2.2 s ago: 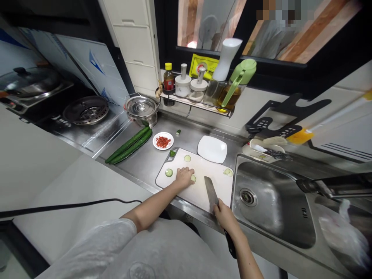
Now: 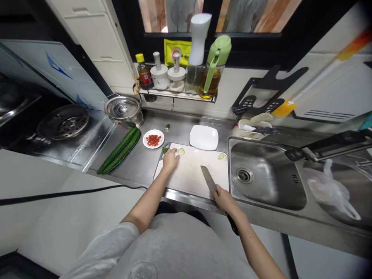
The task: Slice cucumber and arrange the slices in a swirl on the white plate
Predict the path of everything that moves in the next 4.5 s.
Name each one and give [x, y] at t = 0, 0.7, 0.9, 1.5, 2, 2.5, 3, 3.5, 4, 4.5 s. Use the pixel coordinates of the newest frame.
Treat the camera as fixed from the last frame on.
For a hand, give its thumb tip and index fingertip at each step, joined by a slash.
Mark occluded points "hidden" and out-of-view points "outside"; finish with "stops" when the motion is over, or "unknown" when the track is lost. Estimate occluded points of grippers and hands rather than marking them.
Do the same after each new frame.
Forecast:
kitchen knife with black handle: [212, 186] [212, 185] [211, 184] [202, 183] [200, 182] [199, 182] [199, 182] [200, 183] [203, 188] [208, 188]
thin cucumber slice: [181, 151] [184, 156] [187, 169] [189, 171] [188, 170] [189, 171] stops
left hand: [178, 155]/[177, 150] [182, 156]/[185, 155] [187, 165]/[191, 166] [189, 174]/[187, 168] stops
right hand: [214, 190]/[213, 191] [214, 190]/[213, 190] [214, 189]/[213, 190] [208, 190]/[208, 190] [206, 190]/[205, 188] [205, 190]/[204, 188] [206, 190]/[204, 188] [207, 192]/[205, 189] [211, 199]/[209, 196] [212, 196]/[212, 197]

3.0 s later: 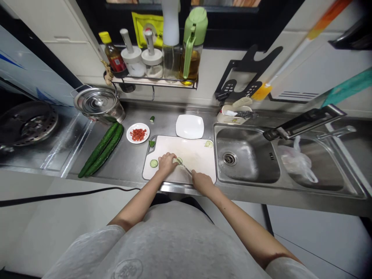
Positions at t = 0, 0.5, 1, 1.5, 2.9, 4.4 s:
kitchen knife with black handle: [188, 170] [189, 172] [193, 177] [198, 177] [194, 173] [210, 158]
thin cucumber slice: [177, 161] [178, 161] [178, 161] [180, 161] [155, 161] hidden
left hand: [178, 162]/[176, 158] [178, 162]/[176, 158] [179, 162]/[176, 157] [178, 162]/[178, 158] [152, 160]/[154, 157] [169, 152]/[170, 151]
right hand: [195, 177]/[193, 176] [196, 178]/[194, 177] [200, 184]/[198, 183] [201, 182]/[201, 182] [199, 178]/[199, 178] [210, 163]/[215, 163]

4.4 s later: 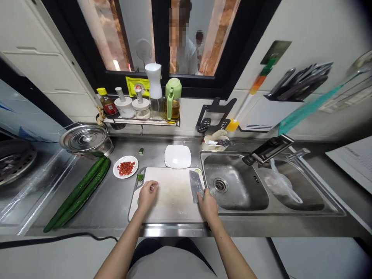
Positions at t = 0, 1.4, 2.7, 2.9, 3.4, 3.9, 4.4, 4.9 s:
square white plate: [177, 157] [177, 158] [172, 192] stops
thin cucumber slice: hidden hidden [141, 199] [141, 199] [141, 198] [141, 197] [148, 196] [161, 196]
left hand: [157, 185]/[157, 184] [162, 166]/[162, 163] [154, 201]/[156, 197] [155, 201]/[156, 196] [141, 202]/[135, 197] [139, 201]/[136, 198] [147, 196]/[144, 196] [159, 193]/[155, 194]
right hand: [199, 193]/[204, 192] [191, 162]/[190, 161] [189, 196]/[189, 194] [189, 196]/[189, 195] [191, 192]/[192, 187] [185, 196]/[185, 194] [165, 197]/[163, 192] [163, 192]/[162, 193]

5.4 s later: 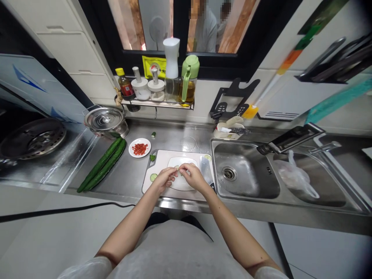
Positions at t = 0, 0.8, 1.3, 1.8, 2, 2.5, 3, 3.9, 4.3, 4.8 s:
thin cucumber slice: [177, 170] [182, 165] stops
left hand: [178, 168]/[177, 171] [184, 162]/[180, 163] [181, 163]/[181, 159] stops
right hand: [181, 170]/[179, 171] [185, 165]/[183, 166] [185, 164]/[184, 164] stops

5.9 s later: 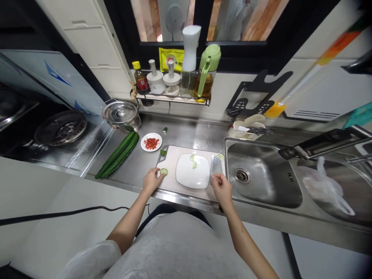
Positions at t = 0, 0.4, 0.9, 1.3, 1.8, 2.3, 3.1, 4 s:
thin cucumber slice: [164, 171] [164, 171] [168, 171] [182, 176] [186, 179] [187, 177] [188, 177] [191, 171]
left hand: [163, 173]/[160, 170] [163, 172]/[160, 172] [169, 170]/[166, 170] [182, 174]/[179, 174] [185, 177]/[182, 176] [182, 170]/[185, 179] [187, 177]/[187, 170] [192, 174]/[189, 169]
right hand: [212, 176]/[212, 178] [207, 178]/[207, 181] [197, 176]/[198, 179] [186, 176]/[185, 170] [188, 177]/[189, 179] [190, 176]/[191, 178] [192, 175]/[192, 177] [195, 171]/[195, 171]

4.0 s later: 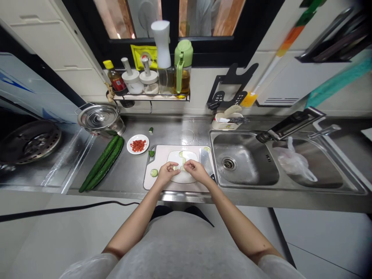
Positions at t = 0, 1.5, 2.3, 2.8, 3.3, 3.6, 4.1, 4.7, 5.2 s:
thin cucumber slice: [180, 167] [181, 155] stops
left hand: [182, 170]/[178, 165] [180, 157]/[180, 155] [182, 156]/[179, 157] [182, 156]/[179, 157] [170, 152]/[169, 155] [157, 164]/[156, 166] [150, 171]/[149, 170] [153, 173]/[151, 171] [153, 173]/[153, 170]
right hand: [184, 166]/[185, 167] [187, 153]/[186, 154] [190, 154]/[191, 154] [189, 155]/[191, 155] [200, 155]/[200, 159] [208, 168]/[208, 172] [204, 170]/[205, 173] [200, 172]/[201, 174] [200, 172]/[201, 174]

